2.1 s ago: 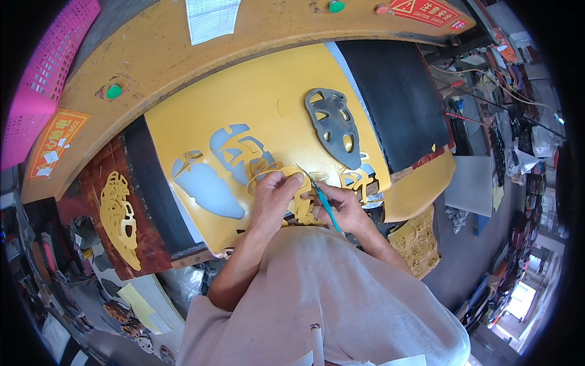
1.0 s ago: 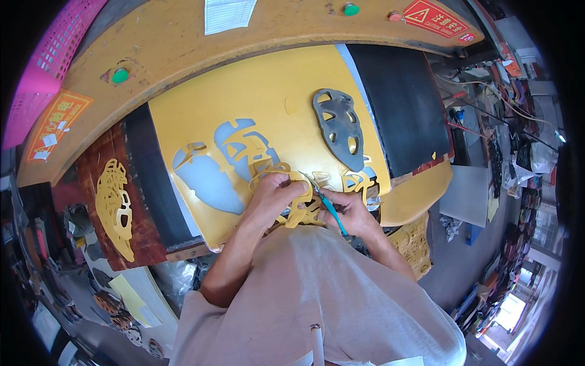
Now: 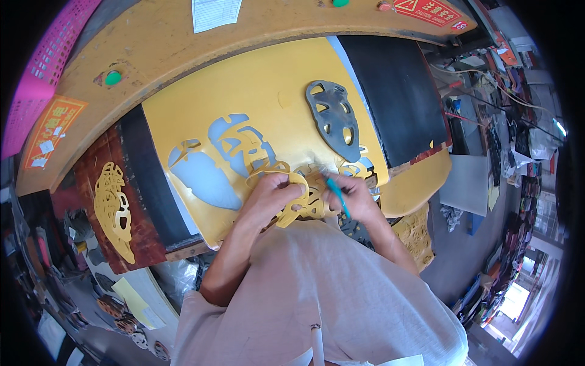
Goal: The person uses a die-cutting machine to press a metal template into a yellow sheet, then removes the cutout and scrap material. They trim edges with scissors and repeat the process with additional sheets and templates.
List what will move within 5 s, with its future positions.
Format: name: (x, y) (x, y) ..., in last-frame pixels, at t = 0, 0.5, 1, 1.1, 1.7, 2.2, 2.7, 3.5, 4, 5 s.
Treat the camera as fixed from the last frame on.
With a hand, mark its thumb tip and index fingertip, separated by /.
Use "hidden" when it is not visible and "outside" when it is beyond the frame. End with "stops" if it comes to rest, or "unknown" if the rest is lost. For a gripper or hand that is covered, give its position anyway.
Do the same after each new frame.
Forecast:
teal-handled scissors: (335, 188) (323, 189) (310, 194) (310, 194) (317, 189) (310, 191) (311, 195) (314, 202) (308, 157) (313, 161)
yellow perforated cutout piece: (292, 196) (290, 184) (288, 183) (288, 183) (289, 183) (289, 183) (289, 184) (287, 193) (265, 211) (355, 276)
left hand: (303, 185)/(304, 188) (285, 169)/(290, 171) (281, 167)/(285, 176) (280, 167)/(285, 175) (280, 168)/(288, 171) (281, 168)/(287, 174) (282, 170)/(287, 175) (287, 179)/(290, 185) (273, 215)/(275, 219) (337, 270)/(340, 252)
right hand: (328, 193)/(323, 174) (317, 204)/(320, 168) (304, 210)/(308, 171) (304, 208)/(307, 171) (308, 205)/(307, 171) (304, 205)/(304, 173) (307, 210)/(305, 175) (307, 212)/(302, 195) (315, 165)/(319, 141) (365, 266)/(362, 262)

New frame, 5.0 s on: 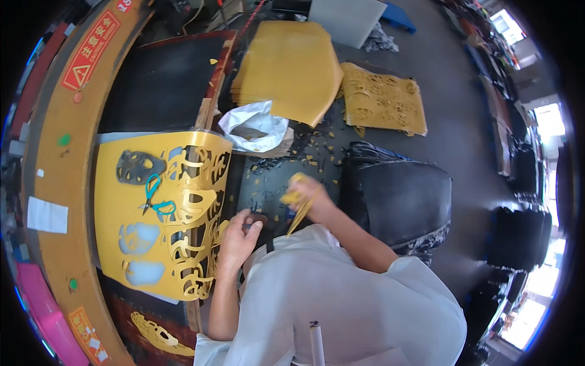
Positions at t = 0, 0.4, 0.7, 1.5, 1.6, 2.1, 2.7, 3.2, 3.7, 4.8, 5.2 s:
teal-handled scissors: (154, 199) (154, 199) (154, 199) (142, 220) (119, 215) (155, 79) (170, 77) (173, 78) (174, 80) (114, 51) (39, 111)
yellow perforated cutout piece: (297, 203) (278, 101) hidden hidden hidden hidden hidden hidden hidden hidden hidden
left hand: (258, 225)/(248, 211) (251, 219)/(246, 213) (188, 210)/(188, 208) (140, 216)/(133, 214) (119, 204)/(118, 205) (153, 72)/(161, 75) (168, 73)/(173, 77) (169, 74)/(174, 77) (170, 74)/(175, 77) (138, 109)/(135, 113) (168, 241)/(170, 242)
right hand: (289, 188)/(288, 187) (282, 98)/(289, 93) (260, 116)/(261, 117) (146, 172)/(139, 155) (151, 142)/(149, 131) (200, 25)/(202, 28) outside outside outside (102, 54)/(98, 57) (75, 117)/(68, 114)

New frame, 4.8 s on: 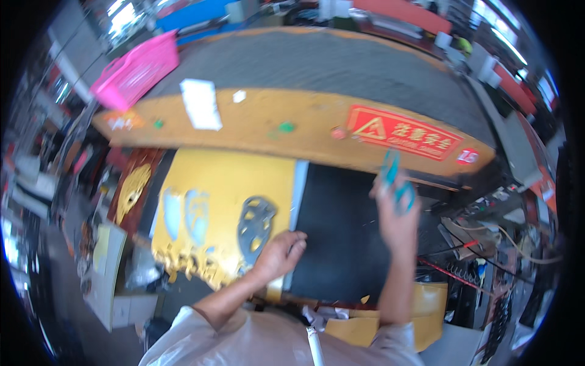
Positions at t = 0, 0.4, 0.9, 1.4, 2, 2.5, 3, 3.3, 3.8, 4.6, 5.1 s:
teal-handled scissors: (396, 183) (329, 64) stops
metal cutting die: (256, 229) (256, 229) (259, 222) (256, 255) (225, 211) (232, 165) (232, 165) (232, 165) (232, 165) (232, 165) (224, 202)
large yellow sheet: (224, 210) (224, 210) (224, 210) (224, 210) (224, 210) (224, 210) (235, 185) (248, 185) (245, 184) (233, 193) (229, 215)
sliding press table with black mat: (343, 233) (343, 233) (343, 233) (343, 233) (343, 233) (343, 233) (352, 206) (358, 193) (359, 193) (347, 209) (341, 237)
left hand: (306, 247)/(306, 237) (193, 256)/(195, 253) (244, 204)/(245, 187) (241, 275)/(247, 258) (164, 246)/(168, 246) (179, 248)/(180, 250) (205, 205)/(204, 201) (217, 180)/(213, 179) (215, 176)/(212, 174) (208, 201)/(206, 203) (226, 245)/(223, 246)
right hand: (383, 187)/(384, 173) (297, 162)/(308, 138) (256, 236)/(274, 220) (265, 261)/(291, 247) (225, 231)/(232, 215) (273, 225)/(283, 222) (282, 201)/(281, 202) (297, 144)/(290, 151) (274, 183)/(278, 185) (259, 205)/(269, 201) (230, 215)/(245, 196)

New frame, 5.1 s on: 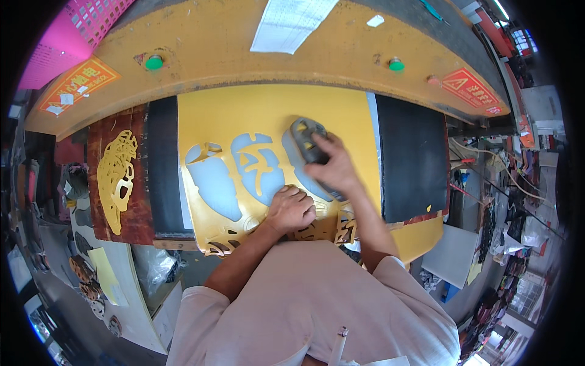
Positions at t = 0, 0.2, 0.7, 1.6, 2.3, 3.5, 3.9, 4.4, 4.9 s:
metal cutting die: (314, 154) (369, 169) (424, 218) (412, 192) stops
partly cut yellow cutout piece: hidden (333, 169) (361, 192) (336, 170) (312, 185) (311, 180) (306, 184) (308, 189) (310, 190)
left hand: (310, 204)/(305, 207) (309, 213)/(304, 217) (328, 222)/(313, 204) (311, 179)/(307, 198) (316, 183)/(317, 183) (311, 177)/(311, 176) (286, 184)/(278, 181) (313, 171)/(299, 151) (308, 168)/(300, 161)
right hand: (310, 166)/(316, 137) (371, 172)/(367, 142) (430, 213)/(428, 192) (337, 191)/(336, 186) (340, 185)/(337, 177) (342, 161)/(341, 160) (335, 164)/(335, 162) stops

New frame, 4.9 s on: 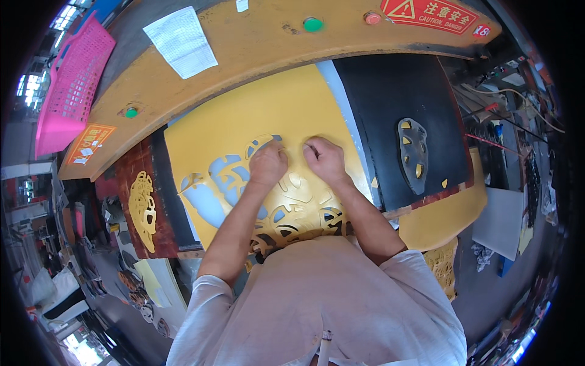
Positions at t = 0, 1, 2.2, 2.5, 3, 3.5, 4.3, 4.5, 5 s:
metal cutting die: (412, 155) (412, 155) (442, 174) (426, 183) (408, 172) (390, 173) (379, 176) (379, 176) (412, 168)
left hand: (285, 154)/(279, 150) (281, 165)/(278, 165) (287, 179)/(283, 160) (286, 178)/(282, 158) (385, 202)/(377, 194) (383, 199)/(374, 204) (366, 193)/(367, 202) (358, 195)/(361, 202) (384, 190)/(382, 193)
right hand: (307, 146)/(308, 144) (307, 143)/(309, 144) (464, 184)/(445, 159) (447, 190)/(428, 170) (440, 184)/(405, 158) (420, 188)/(388, 166) (401, 193)/(383, 164) (404, 188)/(380, 166) (439, 187)/(411, 160)

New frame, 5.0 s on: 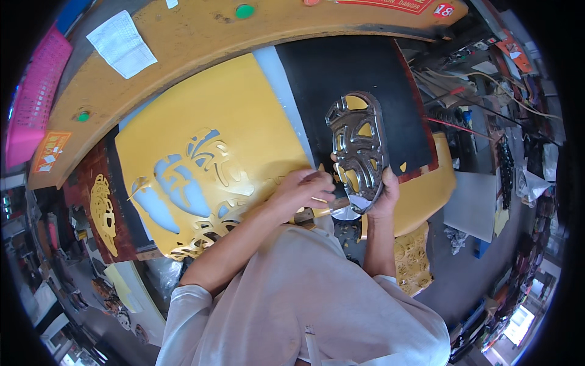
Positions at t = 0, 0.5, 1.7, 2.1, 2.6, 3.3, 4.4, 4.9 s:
metal cutting die: (357, 150) (334, 160) (328, 157) (327, 157) (322, 157) (319, 157) (315, 153) (310, 153)
left hand: (329, 176)/(330, 179) (326, 177)/(331, 186) (318, 175)/(321, 185) (318, 179)/(321, 187) (314, 178)/(318, 186) (313, 178)/(318, 188) (310, 172)/(316, 183) (307, 179)/(311, 183)
right hand: (389, 168)/(357, 142) (367, 183)/(341, 152) (360, 170)/(335, 150) (358, 171)/(333, 151) (352, 169)/(328, 149) (346, 171)/(326, 146) (342, 166)/(322, 144) (335, 164)/(316, 143)

